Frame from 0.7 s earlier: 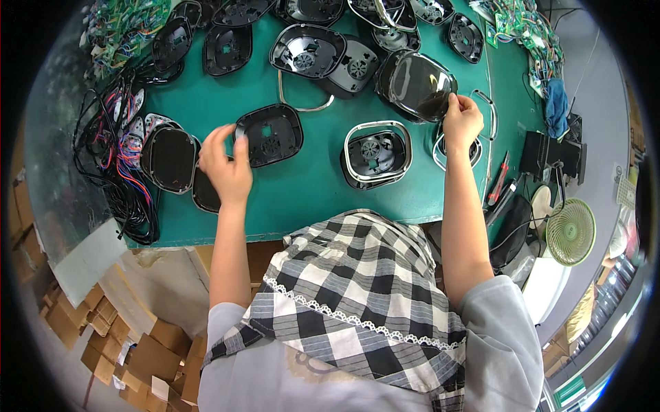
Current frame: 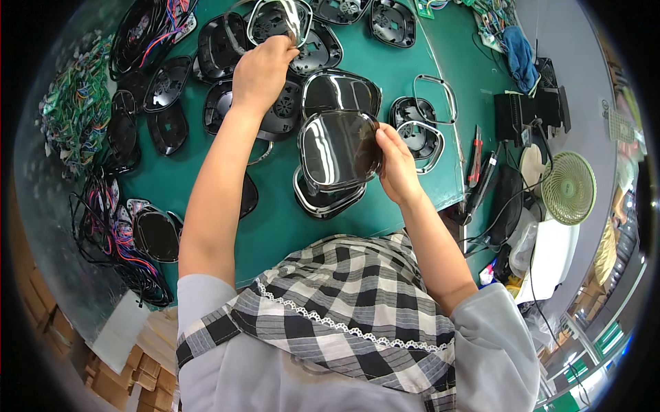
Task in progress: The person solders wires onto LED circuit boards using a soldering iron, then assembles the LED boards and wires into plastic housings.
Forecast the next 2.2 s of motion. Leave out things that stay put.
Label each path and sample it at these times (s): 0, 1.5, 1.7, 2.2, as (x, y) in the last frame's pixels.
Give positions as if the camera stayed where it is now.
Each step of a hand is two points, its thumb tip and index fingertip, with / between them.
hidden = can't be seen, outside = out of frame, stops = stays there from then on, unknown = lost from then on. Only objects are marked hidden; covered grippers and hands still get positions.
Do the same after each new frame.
dark glossy lens cover: (339, 148) (288, 184) (279, 198) (248, 249)
chrome trim ring: (278, 20) (293, 176) (284, 190) (254, 237)
left hand: (292, 51)/(286, 46) (252, 186)/(258, 186) (246, 200)/(252, 201) (223, 259)/(229, 253)
right hand: (380, 131)/(366, 124) (318, 168)/(314, 153) (304, 187)/(301, 168) (262, 233)/(254, 219)

